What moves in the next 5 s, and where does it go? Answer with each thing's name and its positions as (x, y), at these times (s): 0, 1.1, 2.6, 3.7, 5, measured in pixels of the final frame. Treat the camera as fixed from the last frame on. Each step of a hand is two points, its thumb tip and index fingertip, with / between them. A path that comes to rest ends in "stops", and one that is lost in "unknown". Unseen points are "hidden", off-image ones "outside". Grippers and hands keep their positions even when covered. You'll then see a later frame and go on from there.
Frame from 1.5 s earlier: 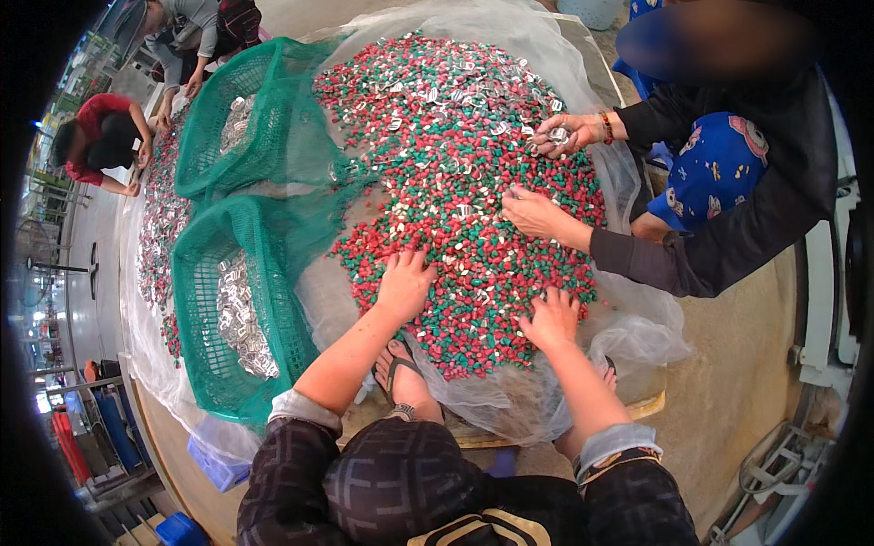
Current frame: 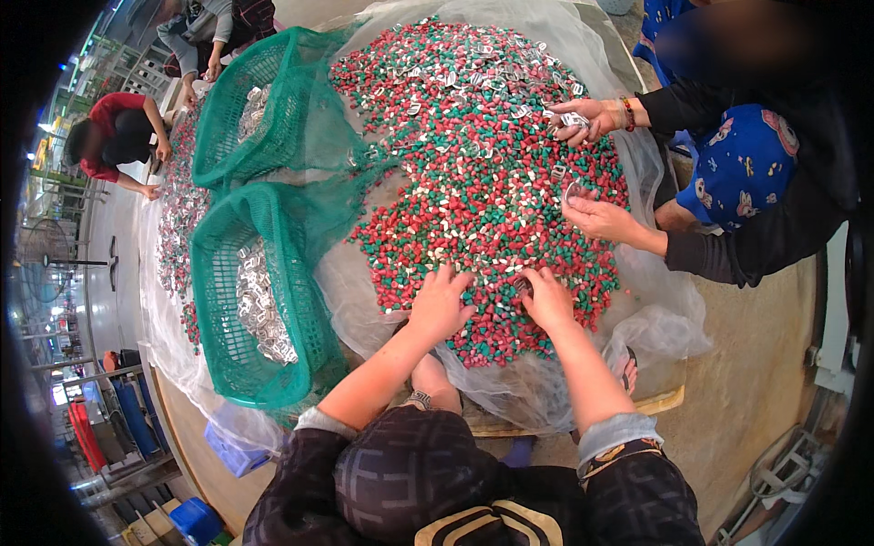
left hand: (471, 316)/(472, 282) (492, 255)/(496, 217) (458, 251)/(459, 233) (451, 301)/(453, 278) (421, 320)/(422, 299)
right hand: (525, 296)/(528, 277) (573, 266)/(571, 266) (498, 249)/(498, 248) (532, 254)/(538, 249) (468, 315)/(466, 306)

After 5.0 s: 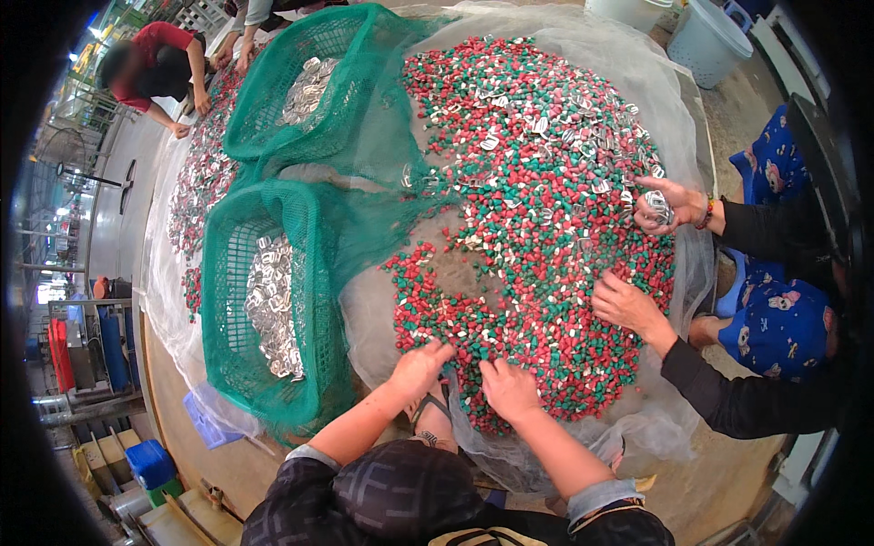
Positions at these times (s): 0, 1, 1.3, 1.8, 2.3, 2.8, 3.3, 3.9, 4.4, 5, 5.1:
green mesh net: (371, 205) (371, 205) (371, 187) (354, 166) (347, 182) (343, 179) (341, 177) (343, 173) (348, 174) (336, 166) (352, 169)
left hand: (440, 369)/(447, 349) (492, 287)/(498, 262) (410, 219)/(411, 187) (353, 162)/(344, 154) (364, 191)/(355, 190) (380, 185)/(343, 177) (383, 188)/(355, 178) (382, 188)/(372, 172) (383, 182)/(370, 177) (347, 182)/(342, 168) (357, 177)/(349, 160)
right hand: (489, 377)/(489, 369) (559, 335)/(565, 329) (548, 334)/(552, 329) (544, 335)/(548, 328) (549, 334)/(554, 329) (553, 340)/(557, 333) (549, 338)/(552, 332) (545, 335)/(549, 327) (546, 338)/(550, 329) (551, 334)/(555, 328) (555, 334)/(561, 328)

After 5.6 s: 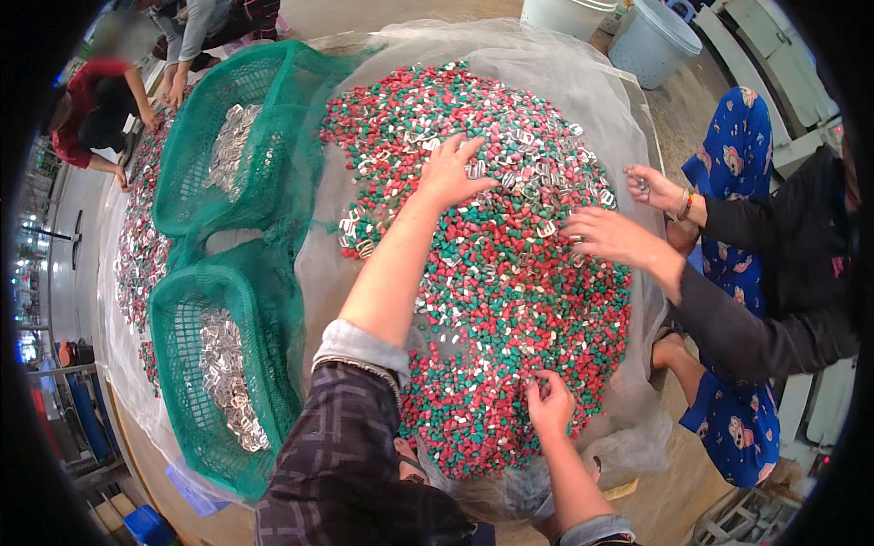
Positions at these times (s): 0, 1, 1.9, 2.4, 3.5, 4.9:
left hand: (487, 185)/(478, 140) (473, 199)/(458, 162) (489, 288)/(500, 259) (441, 165)/(417, 133) (493, 265)/(497, 225) (459, 382)/(448, 375)
right hand: (532, 384)/(538, 376) (575, 380)/(595, 383) (579, 396)/(607, 399) (575, 398)/(603, 402) (588, 385)/(596, 394) (511, 393)/(517, 388)

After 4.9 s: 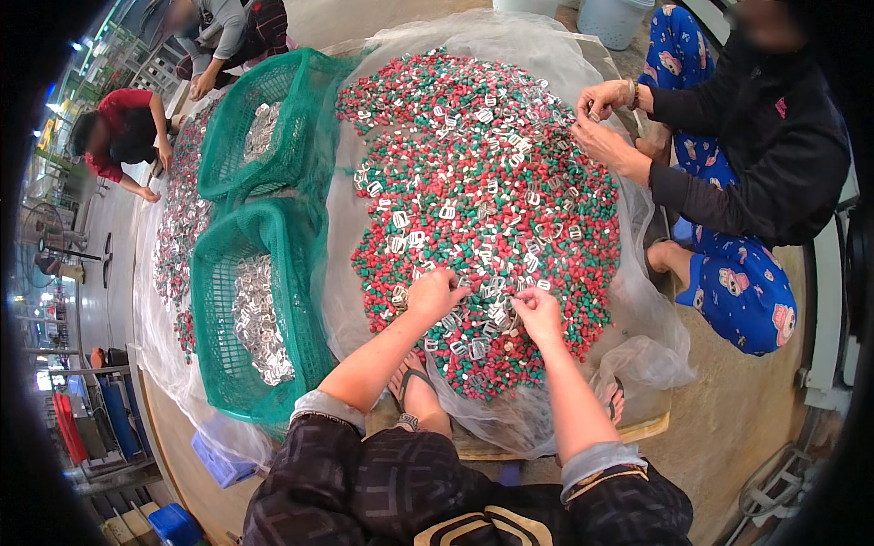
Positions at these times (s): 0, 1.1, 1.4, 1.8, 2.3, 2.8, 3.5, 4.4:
handful of silver metal buckles: (455, 285) (447, 313) (445, 325) (436, 320) (451, 325) (418, 333) hidden (417, 333)
left hand: (462, 291)/(452, 286) (449, 323)/(445, 309) (445, 329)/(441, 318) (440, 326)/(436, 319) (462, 324)/(457, 320) (420, 324)/(419, 320) (472, 383)/(479, 373) (423, 343)/(415, 330)
right hand: (513, 302)/(519, 299) (525, 303)/(524, 302) (480, 347)/(480, 332) (485, 352)/(490, 341) (470, 332)/(474, 323) (474, 375)/(477, 360) (499, 320)/(503, 321) (489, 327)/(492, 324)

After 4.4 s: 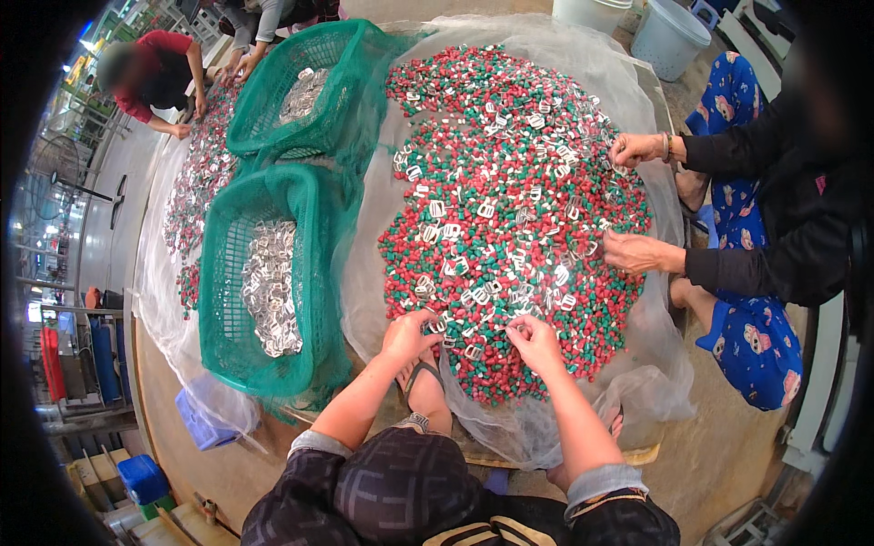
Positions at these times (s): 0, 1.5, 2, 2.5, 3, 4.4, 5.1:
handful of silver metal buckles: (434, 326) (472, 322) (492, 327) (493, 324) hidden (486, 315) (394, 326)
handful of silver metal buckles: hidden (525, 325) (568, 332) (541, 333) (547, 331) (554, 304) (539, 303)
left hand: (439, 338)/(432, 323) (482, 330)/(480, 327) (502, 337)/(504, 324) (497, 335)/(497, 330) (510, 338)/(527, 325) (505, 321)/(508, 317) (394, 307)/(399, 303)
right hand: (508, 332)/(512, 330) (516, 333)/(525, 326) (566, 318)/(570, 317) (537, 334)/(547, 328) (547, 328)/(550, 330) (555, 304)/(552, 305) (539, 306)/(535, 310)

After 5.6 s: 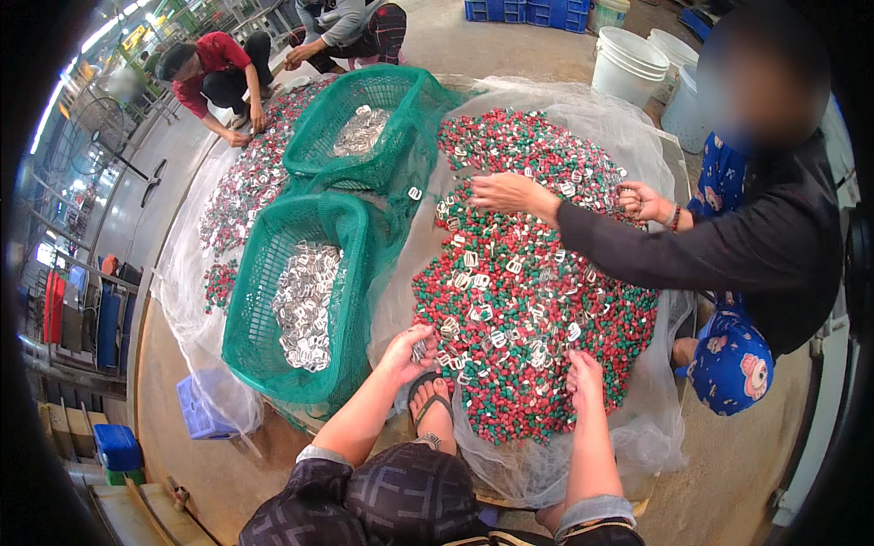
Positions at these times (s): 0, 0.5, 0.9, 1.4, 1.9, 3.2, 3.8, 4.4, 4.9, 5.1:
handful of silver metal buckles: (421, 351) (420, 356) (430, 359) (376, 226) hidden hidden hidden hidden hidden hidden
handful of silver metal buckles: hidden hidden hidden hidden hidden (577, 359) (590, 376) (565, 370) (577, 379) (577, 381)
left hand: (427, 327)/(426, 333) (422, 330)/(425, 340) (431, 338)/(435, 341) (367, 199)/(380, 204) (441, 229)/(443, 219) (547, 317)/(556, 318) (570, 328)/(570, 323) (557, 349)/(566, 338) (517, 350)/(540, 344) (509, 349)/(531, 347)
right hand: (571, 353)/(568, 356) (581, 354)/(578, 358) (585, 354)/(583, 358) (597, 354)/(592, 356) (595, 356)/(593, 356) (568, 364)/(579, 360) (594, 367)/(596, 361) (590, 347)/(568, 345) (586, 357)/(584, 361) (582, 361)/(582, 361)

